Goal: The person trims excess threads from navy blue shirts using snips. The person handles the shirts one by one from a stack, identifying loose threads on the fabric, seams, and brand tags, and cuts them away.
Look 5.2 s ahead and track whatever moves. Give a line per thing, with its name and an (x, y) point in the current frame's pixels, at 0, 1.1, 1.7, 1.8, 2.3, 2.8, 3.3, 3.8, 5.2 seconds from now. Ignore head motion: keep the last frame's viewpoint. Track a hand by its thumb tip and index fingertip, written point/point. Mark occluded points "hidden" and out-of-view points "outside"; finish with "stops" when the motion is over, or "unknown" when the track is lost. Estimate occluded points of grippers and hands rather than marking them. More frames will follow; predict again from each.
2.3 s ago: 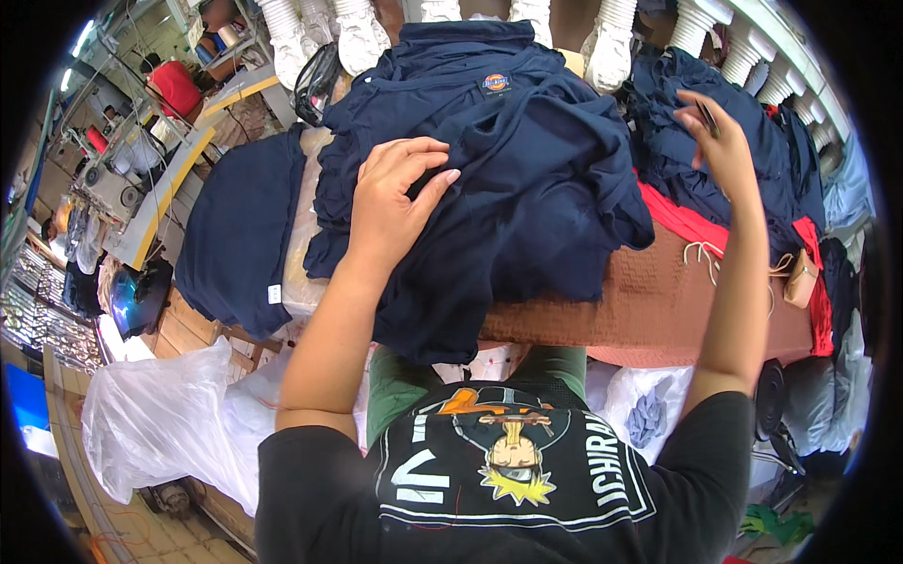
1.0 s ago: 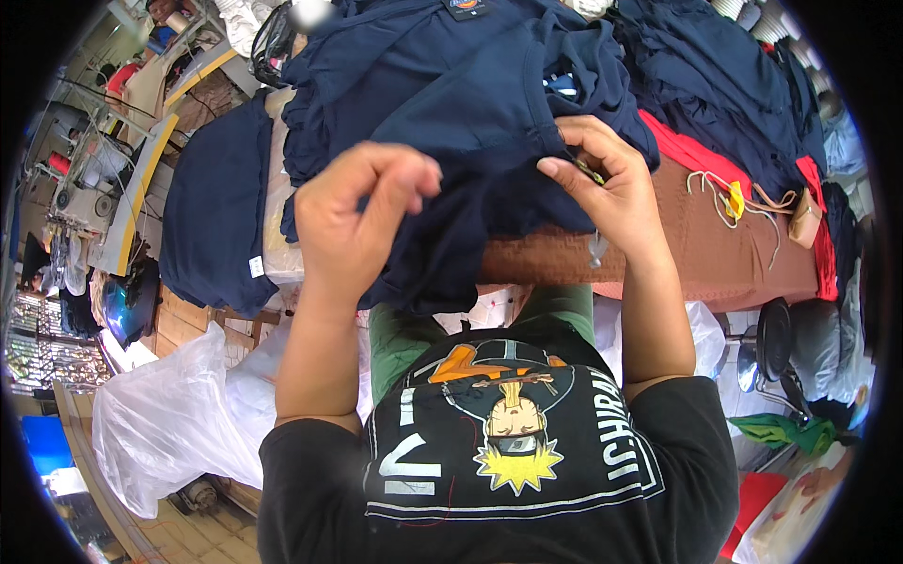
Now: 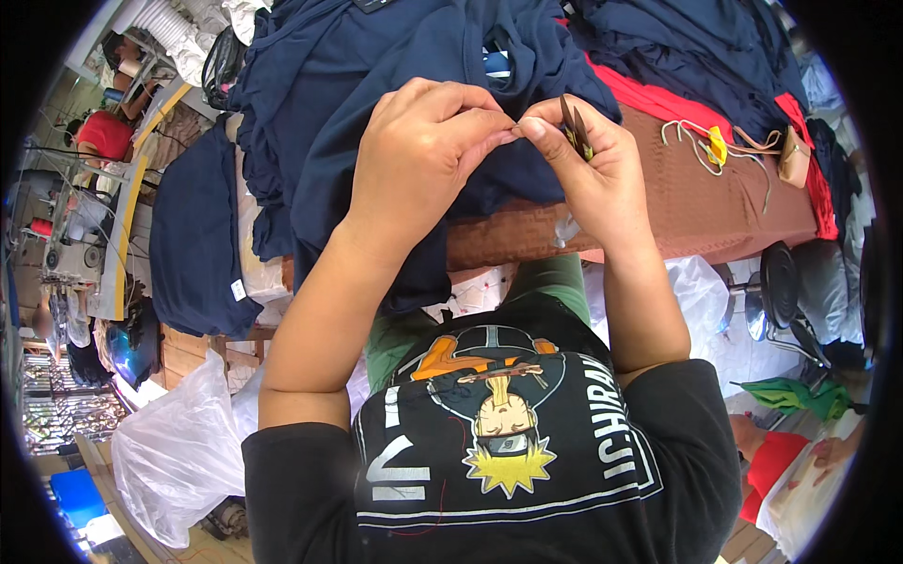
yellow-handled thread snips: (576, 131) (570, 131) (543, 143) (553, 133) (577, 130) (572, 147) (591, 128) (584, 160) (559, 142)
navy blue shirt: (402, 106) (393, 119) (383, 115) (386, 115) (390, 110) (396, 107) (393, 105) (410, 124) (407, 133)
left hand: (496, 134)/(500, 112) (502, 118)/(498, 116) (496, 110)/(495, 108) (494, 118)/(493, 112) (496, 131)/(497, 120) (495, 122)/(498, 119) (500, 179)/(520, 150) (440, 189)/(440, 167) (490, 196)/(491, 187)
right hand: (525, 126)/(524, 126) (548, 145)/(553, 122) (520, 147)/(519, 121) (523, 139)/(524, 117) (535, 139)/(555, 98) (550, 165)/(571, 137) (565, 142)/(590, 119) (530, 161)/(530, 150) (516, 137)/(523, 164)

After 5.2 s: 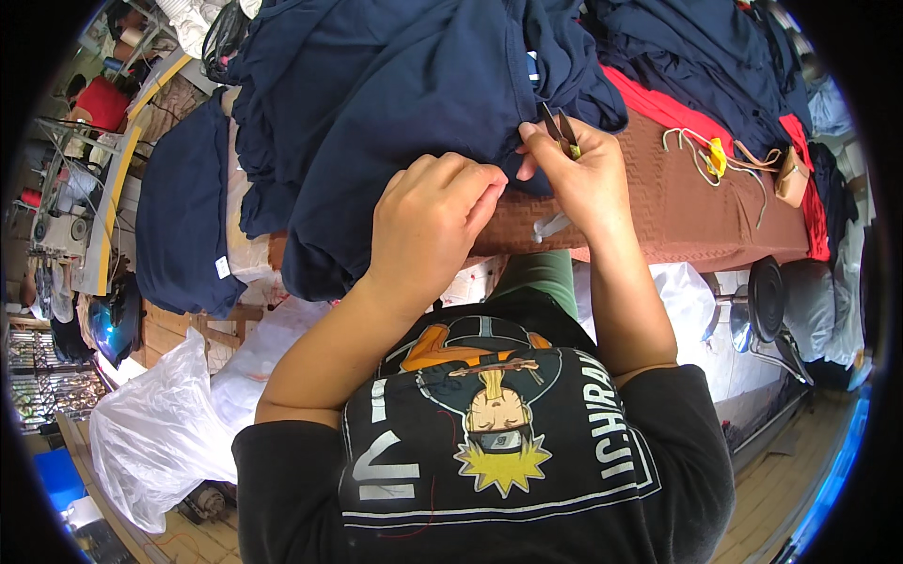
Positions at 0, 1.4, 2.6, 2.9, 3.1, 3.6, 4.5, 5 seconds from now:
yellow-handled thread snips: (563, 135) (580, 149) (586, 151) (580, 141) (586, 154) (582, 198) (551, 234) (553, 234)
navy blue shirt: (409, 113) (411, 92) (421, 91) (406, 89) (409, 103) (416, 124) (412, 151) (413, 152)
left hand: (489, 184)/(490, 175) (523, 113)/(525, 108) (531, 122)/(530, 126) (504, 105)/(512, 113) (430, 213)/(441, 261) (486, 197)/(470, 169) (475, 245)/(481, 234) (482, 245)/(486, 234)
right hand: (520, 127)/(525, 155) (544, 140)/(550, 120) (556, 162)/(575, 149) (549, 161)/(563, 129) (552, 167)/(564, 124) (564, 206)/(576, 186) (539, 239)/(543, 215) (541, 240)/(546, 221)

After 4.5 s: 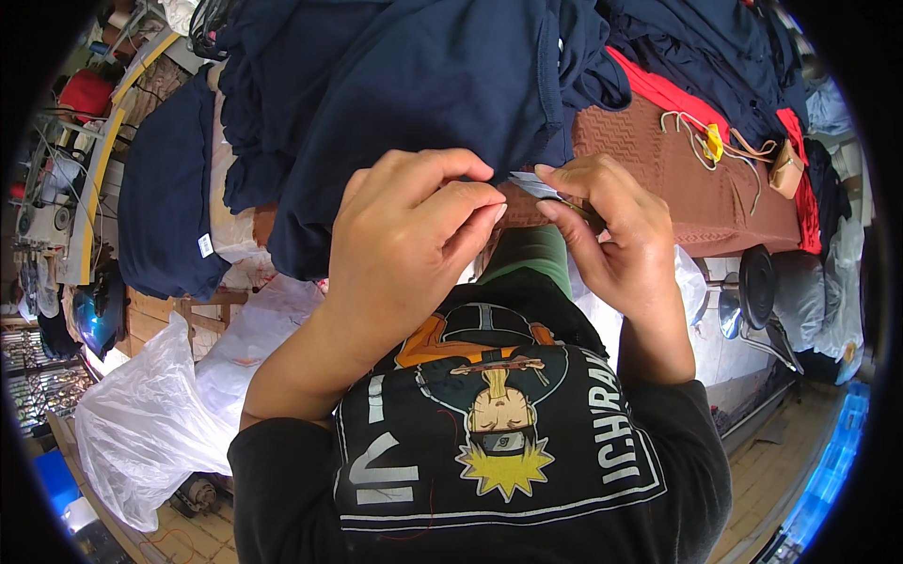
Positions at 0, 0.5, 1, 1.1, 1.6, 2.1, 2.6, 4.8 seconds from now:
yellow-handled thread snips: (562, 199) (562, 200) (574, 178) (596, 158) (552, 155) (643, 134) (584, 159) (602, 166)
navy blue shirt: (416, 106) (417, 107) (416, 102) (412, 91) (401, 71) (471, 97) (443, 83) (451, 64)
left hand: (480, 209)/(487, 196) (488, 208)/(493, 196) (486, 199)/(496, 190) (485, 176)/(494, 170) (440, 110)/(468, 123) (429, 218)/(420, 191) (449, 164)/(455, 138) (522, 127)/(523, 115)
right hand: (548, 204)/(554, 179) (550, 206)/(556, 186) (561, 183)/(566, 160) (577, 167)/(586, 143) (538, 164)/(539, 133) (597, 119)/(614, 105) (533, 147)/(556, 183) (540, 158)/(538, 148)

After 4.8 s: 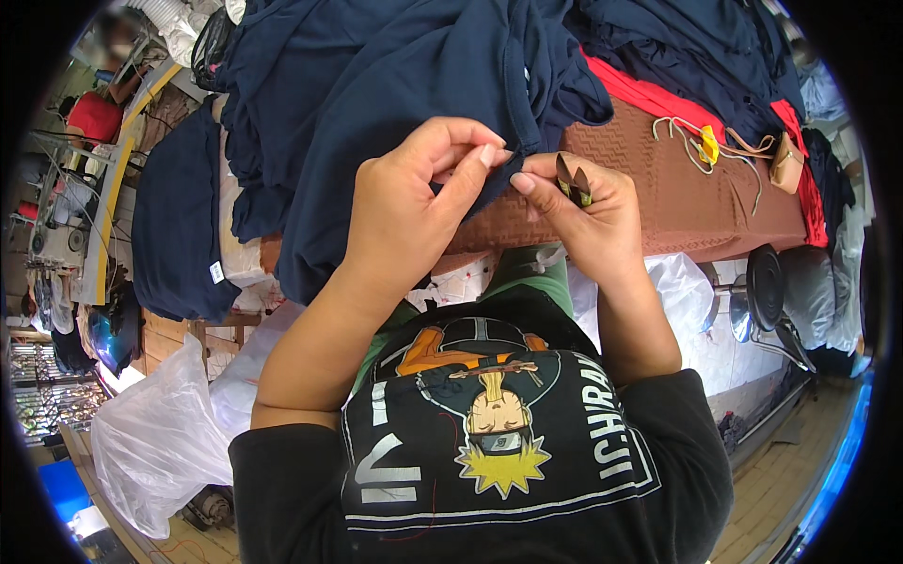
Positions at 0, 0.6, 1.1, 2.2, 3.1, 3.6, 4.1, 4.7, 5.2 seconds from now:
yellow-handled thread snips: (574, 186) (567, 193) (585, 160) (681, 63) hidden (500, 148) hidden hidden hidden
navy blue shirt: (402, 113) (405, 110) (412, 105) (372, 70) (372, 64) (333, 131) (186, 276) (112, 261) (113, 229)
left hand: (490, 156)/(491, 144) (507, 141)/(505, 137) (514, 144)/(512, 138) (208, 82)/(213, 79) (143, 45)/(180, 40) (142, 162)/(159, 148) unknown
right hand: (512, 184)/(511, 174) (514, 193)/(515, 181) (558, 171)/(579, 153) (624, 47)/(604, 50) unknown

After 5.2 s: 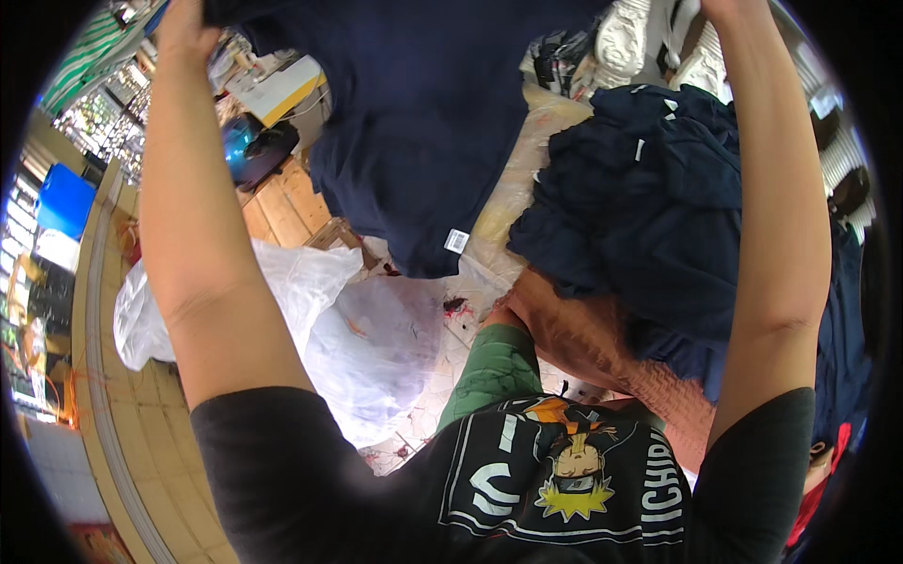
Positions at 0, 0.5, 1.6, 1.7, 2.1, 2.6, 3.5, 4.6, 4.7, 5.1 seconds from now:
yellow-handled thread snips: hidden (518, 201) (792, 280) (791, 283) (845, 311) hidden (824, 344) (779, 390) (779, 393) (786, 385)
navy blue shirt: (416, 106) (615, 239) stops
navy blue shirt: (663, 211) (663, 211) (663, 211) (729, 248) (808, 289) (841, 226) (704, 266) (670, 250) stops
left hand: outside (242, 79)/(257, 55) (765, 513)/(793, 503) (784, 460)/(815, 443) (808, 263)/(810, 174) unknown

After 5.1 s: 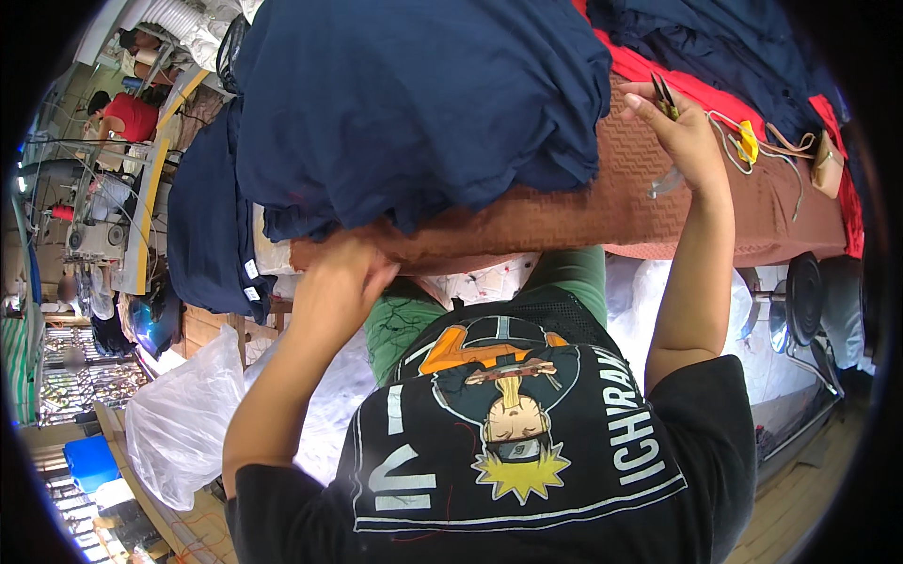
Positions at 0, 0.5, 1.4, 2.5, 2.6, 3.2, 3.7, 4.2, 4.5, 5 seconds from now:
yellow-handled thread snips: (665, 99) (690, 94) (676, 83) (504, 92) (511, 95) (530, 100) (499, 146) (483, 180) (491, 179) (507, 139)
navy blue shirt: (416, 99) (416, 99) (433, 95) (421, 87) (428, 85) (411, 91) (387, 106) (395, 117) (392, 113) (376, 121)
left hand: (389, 275)/(372, 267) (324, 384)/(315, 383) (280, 27)/outside (386, 133)/(383, 129) (383, 132)/(380, 130) (352, 229)/(339, 222) (418, 162)/(409, 134) (419, 159)/(420, 158) (436, 139)/(425, 142) (423, 183)/(395, 164)
right hand: (633, 98)/(627, 89) (658, 93)/(648, 79) (626, 73)/(612, 53) (472, 98)/(461, 92) (476, 97)/(466, 91) (485, 95)/(481, 87) (457, 154)/(439, 125) (452, 169)/(446, 158) (462, 172)/(458, 164) (482, 152)/(489, 112)

